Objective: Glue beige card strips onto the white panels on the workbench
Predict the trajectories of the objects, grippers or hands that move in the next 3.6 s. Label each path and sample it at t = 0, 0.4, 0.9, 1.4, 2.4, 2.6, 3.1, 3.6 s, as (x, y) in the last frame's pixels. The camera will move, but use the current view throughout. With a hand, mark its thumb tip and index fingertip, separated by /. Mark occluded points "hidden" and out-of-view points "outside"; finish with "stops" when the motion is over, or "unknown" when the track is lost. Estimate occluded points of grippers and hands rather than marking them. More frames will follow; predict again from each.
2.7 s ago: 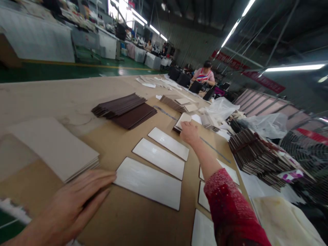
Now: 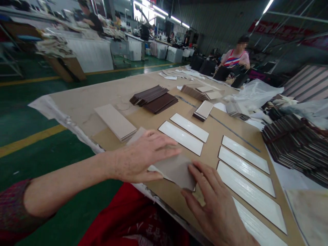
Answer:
white dark-edged panel: (153, 169) (166, 167) (163, 168) (157, 176) stops
beige card strip: (167, 163) (190, 156) (183, 157) (167, 168) (162, 165) stops
left hand: (161, 167)/(178, 149) (142, 165)/(147, 143) (142, 166)/(152, 143) (135, 165)/(142, 141) (136, 161)/(144, 144) (136, 160)/(144, 145) (137, 161)/(144, 149) (138, 161)/(143, 151)
right hand: (190, 185)/(191, 166) (215, 184)/(215, 165) (207, 184)/(207, 164) (192, 184)/(190, 165) (186, 184)/(185, 167) (186, 184)/(185, 167) (186, 185)/(182, 167) (186, 189)/(183, 170)

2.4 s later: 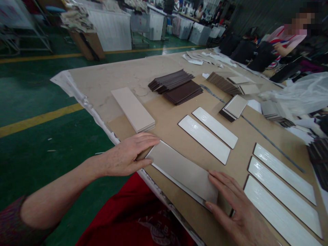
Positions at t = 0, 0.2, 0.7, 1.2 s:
left hand: (152, 161)/(163, 143) (152, 160)/(163, 144) (153, 160)/(161, 148) (154, 160)/(161, 149)

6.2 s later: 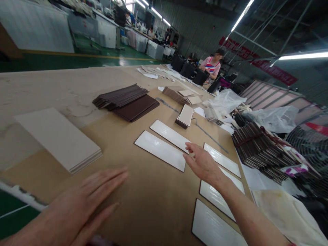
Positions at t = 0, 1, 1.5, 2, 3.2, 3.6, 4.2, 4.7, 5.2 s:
white dark-edged panel: (160, 150) (160, 150) (160, 150) (160, 150) (153, 191) (146, 195) (143, 207) (145, 209) (145, 210)
beige card strip: (59, 137) (59, 137) (65, 146) (76, 140) (203, 165) (177, 190) (153, 192) (149, 194) (149, 194)
left hand: (114, 195)/(127, 168) (89, 186)/(107, 162) (46, 142)/(89, 140) (64, 148)/(97, 129) (146, 209)/(164, 175) (107, 182)/(119, 158) (105, 178)/(111, 157) (109, 182)/(113, 160) (110, 181)/(116, 166)
right hand: (184, 157)/(183, 147) (186, 223)/(185, 196) unknown

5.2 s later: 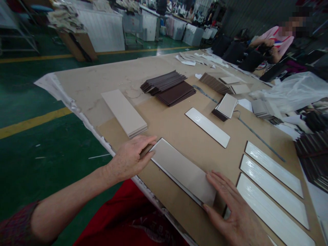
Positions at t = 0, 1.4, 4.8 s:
left hand: (153, 151)/(158, 140) (155, 154)/(158, 151) unknown
right hand: (208, 200)/(207, 176) (206, 208)/(202, 180) (205, 131)/(210, 123)

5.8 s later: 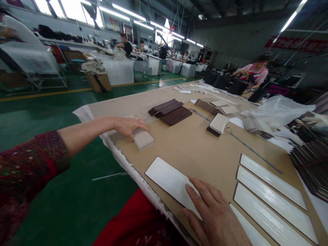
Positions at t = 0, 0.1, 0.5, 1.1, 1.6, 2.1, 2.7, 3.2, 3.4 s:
white dark-edged panel: (177, 183) (177, 184) (178, 187) (178, 187) (174, 194) (175, 196) (174, 195) (171, 196) (169, 195)
beige card strip: (139, 135) (139, 135) (142, 127) (193, 156) (191, 185) (181, 185) (179, 185) (175, 183) (172, 182)
left hand: (136, 132)/(146, 129) (136, 131)/(145, 128) (142, 131)/(153, 124) (171, 171)/(183, 139) (154, 178)/(165, 156) (153, 175)/(162, 154) (152, 174)/(162, 155) (152, 173)/(162, 162) (153, 172)/(161, 163)
right hand: (188, 210)/(184, 188) (191, 211)/(185, 190) (195, 202)/(189, 186) (220, 196)/(223, 173) (224, 216)/(220, 189) (211, 209)/(206, 185) (208, 210)/(203, 186) (207, 213)/(200, 187) (205, 216)/(199, 189)

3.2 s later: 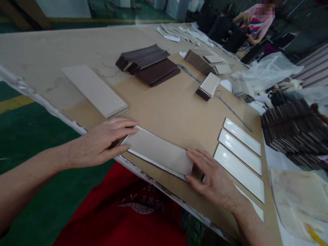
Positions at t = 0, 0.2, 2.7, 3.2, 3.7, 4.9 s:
white dark-edged panel: (155, 164) (153, 163) hidden hidden (180, 146) hidden
beige card strip: (159, 151) (158, 151) hidden (145, 154) (188, 146) (211, 82)

